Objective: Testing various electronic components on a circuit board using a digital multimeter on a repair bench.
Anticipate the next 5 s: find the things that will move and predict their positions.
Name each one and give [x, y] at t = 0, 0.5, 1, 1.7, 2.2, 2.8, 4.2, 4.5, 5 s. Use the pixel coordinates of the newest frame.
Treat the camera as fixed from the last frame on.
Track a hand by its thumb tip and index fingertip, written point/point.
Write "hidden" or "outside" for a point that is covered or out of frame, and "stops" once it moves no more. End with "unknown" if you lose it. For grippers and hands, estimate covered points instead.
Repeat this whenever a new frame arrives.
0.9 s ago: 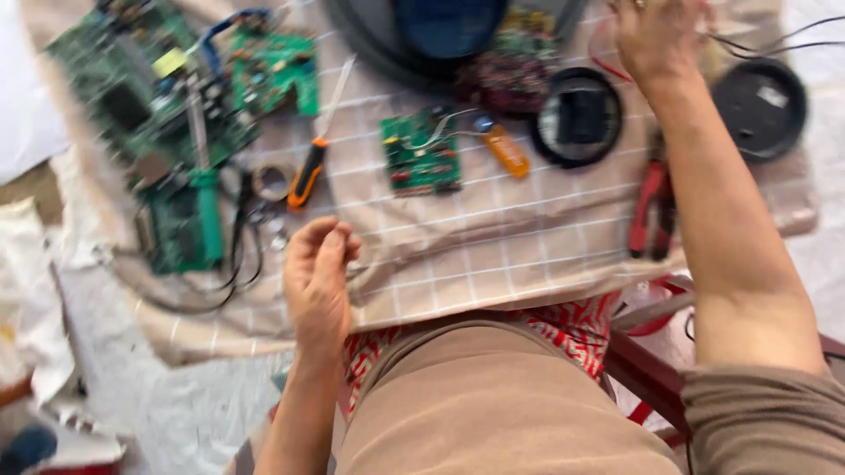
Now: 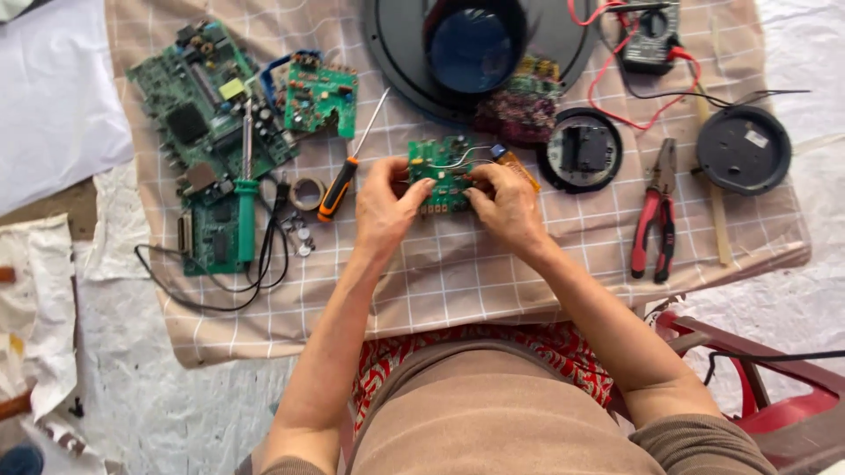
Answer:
small green circuit board with white wires: [440, 175] [425, 147] [413, 158] [419, 158] [416, 153] [407, 152] [415, 156] [430, 166] [431, 170]
left hand: [433, 182]/[411, 168] [405, 149]/[403, 137] [391, 149]/[391, 138] [394, 152]/[401, 136] [393, 146]/[395, 129] [383, 152]/[383, 137] [388, 148]/[394, 134] [397, 155]/[410, 144] [414, 162]/[423, 156]
right hand: [469, 192]/[470, 174] [514, 114]/[512, 107] [613, 22]/outside [650, 56]/outside [453, 135]/[454, 127] [435, 166]/[439, 137] [466, 138]/[468, 132] [450, 142]/[444, 136] [446, 137]/[440, 147]

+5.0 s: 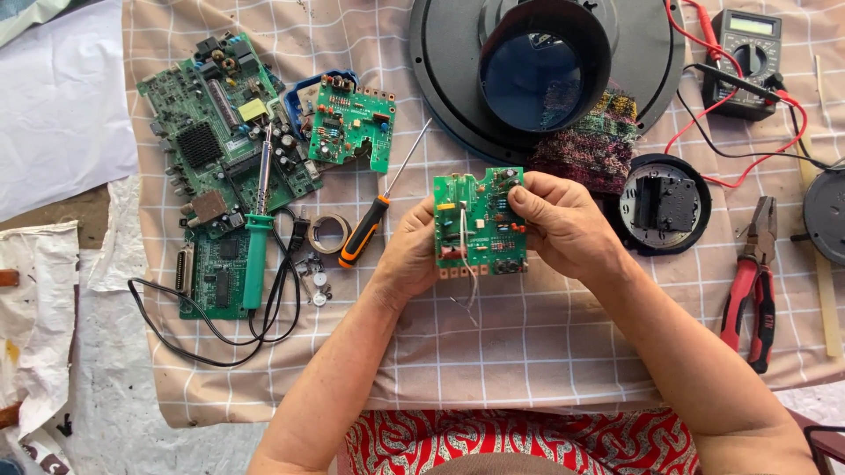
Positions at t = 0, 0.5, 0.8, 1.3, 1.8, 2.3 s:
left hand: [459, 209]/[469, 202] [460, 204]/[463, 195] [425, 188]/[463, 174] [474, 205]/[474, 203] [470, 207]/[472, 203] [470, 216]/[468, 205]
right hand: [504, 185]/[494, 195] [511, 183]/[503, 194] [508, 186]/[499, 192] [515, 177]/[497, 180] [505, 184]/[508, 171] [501, 189]/[507, 182]

